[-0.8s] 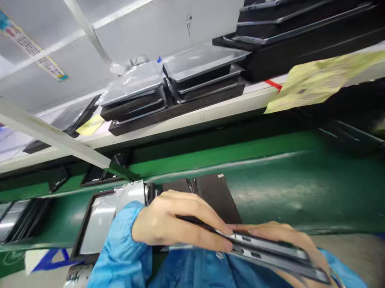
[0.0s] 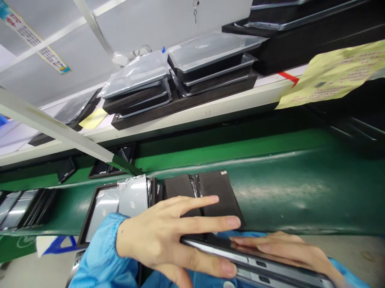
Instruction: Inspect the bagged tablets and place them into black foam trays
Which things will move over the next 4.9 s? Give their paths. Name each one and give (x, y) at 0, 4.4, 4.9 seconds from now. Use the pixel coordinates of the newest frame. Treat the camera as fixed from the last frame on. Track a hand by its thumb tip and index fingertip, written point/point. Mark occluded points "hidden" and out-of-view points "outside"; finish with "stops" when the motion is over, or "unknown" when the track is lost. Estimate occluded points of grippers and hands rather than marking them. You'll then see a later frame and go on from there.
bagged tablet with purple lock screen: (256, 254) (210, 230) (245, 227)
bagged tablet with light blue screen: (256, 274) (212, 251) (247, 243)
left hand: outside/(227, 270) (210, 238)/(208, 233) (197, 236)/(200, 222)
right hand: outside/(255, 252) (235, 237)/(224, 212) (271, 227)/(249, 221)

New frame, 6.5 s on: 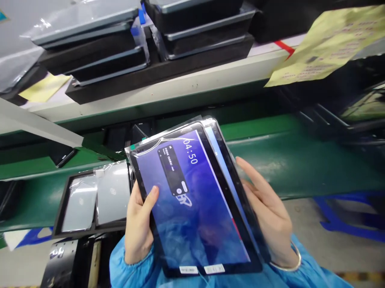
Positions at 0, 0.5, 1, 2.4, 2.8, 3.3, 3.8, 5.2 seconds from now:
bagged tablet with purple lock screen: (192, 204) (192, 205) (186, 201) (174, 190) (163, 188) (167, 186) (199, 177) (262, 172)
bagged tablet with light blue screen: (226, 184) (228, 181) (225, 179) (204, 178) (211, 175) (199, 175) (201, 183) (254, 177)
left hand: (158, 183)/(151, 169) (158, 182)/(150, 168) (161, 178)/(154, 165) (160, 176)/(155, 169) (156, 174)/(153, 174) (159, 172)/(154, 176) (191, 166)/(183, 161) (234, 168)/(232, 163)
right hand: (243, 185)/(240, 161) (246, 185)/(241, 160) (232, 170)/(226, 145) (207, 162)/(214, 149) (218, 156)/(218, 154) (206, 165)/(207, 161) (213, 169)/(213, 167) (273, 161)/(273, 162)

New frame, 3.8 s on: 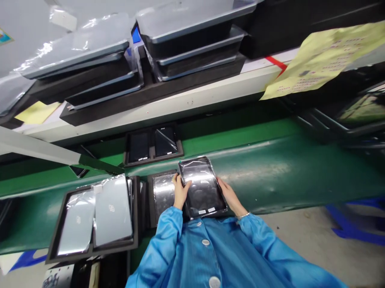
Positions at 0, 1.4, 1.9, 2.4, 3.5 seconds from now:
bagged tablet with purple lock screen: (202, 187) (259, 174) stops
bagged tablet with light blue screen: (203, 196) (258, 188) stops
black foam tray: (153, 144) (153, 144) (163, 139) (172, 142) (185, 189)
pair of bagged blue-grey tablets: (153, 143) (153, 143) (161, 135) (167, 134) (177, 191)
left hand: (192, 179)/(184, 173) (237, 179)/(234, 173) (143, 154)/(139, 155) (147, 169)/(146, 171) (176, 186)/(164, 171)
right hand: (215, 179)/(215, 177) (276, 170)/(276, 171) (196, 144)/(197, 143) (214, 152)/(215, 154) (191, 188)/(192, 165)

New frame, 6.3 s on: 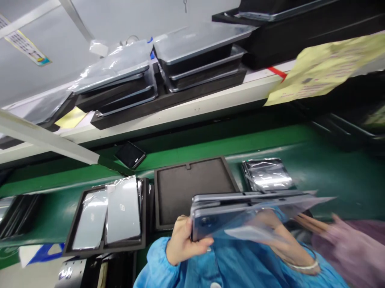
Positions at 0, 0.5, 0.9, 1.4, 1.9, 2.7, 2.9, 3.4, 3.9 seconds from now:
pair of bagged blue-grey tablets: (247, 216) (237, 220) (239, 226) (249, 233) (251, 237) (249, 238) (248, 238) (249, 241) (255, 237)
left hand: (207, 243)/(201, 215) (212, 227)/(190, 188) (213, 230)/(188, 188) (213, 238)/(205, 197) (215, 239)/(207, 202) (213, 235)/(199, 197) (218, 237)/(187, 192) (188, 204)/(187, 203) (205, 225)/(218, 219)
right hand: (247, 230)/(244, 231) (243, 218)/(243, 214) (246, 221)/(247, 215) (248, 239)/(251, 233) (252, 243)/(253, 233) (252, 249)/(255, 237) (253, 251)/(258, 237) (254, 248)/(260, 235) (252, 246)/(254, 230)

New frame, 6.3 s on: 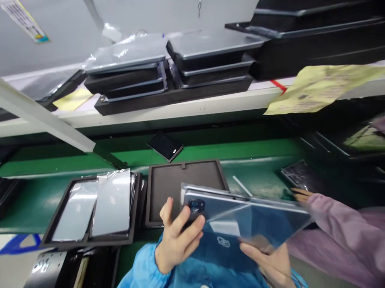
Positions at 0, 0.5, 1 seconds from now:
pair of bagged blue-grey tablets: (241, 230) (250, 267) (238, 276)
left hand: (188, 222)/(200, 219) (203, 270)/(221, 272) outside

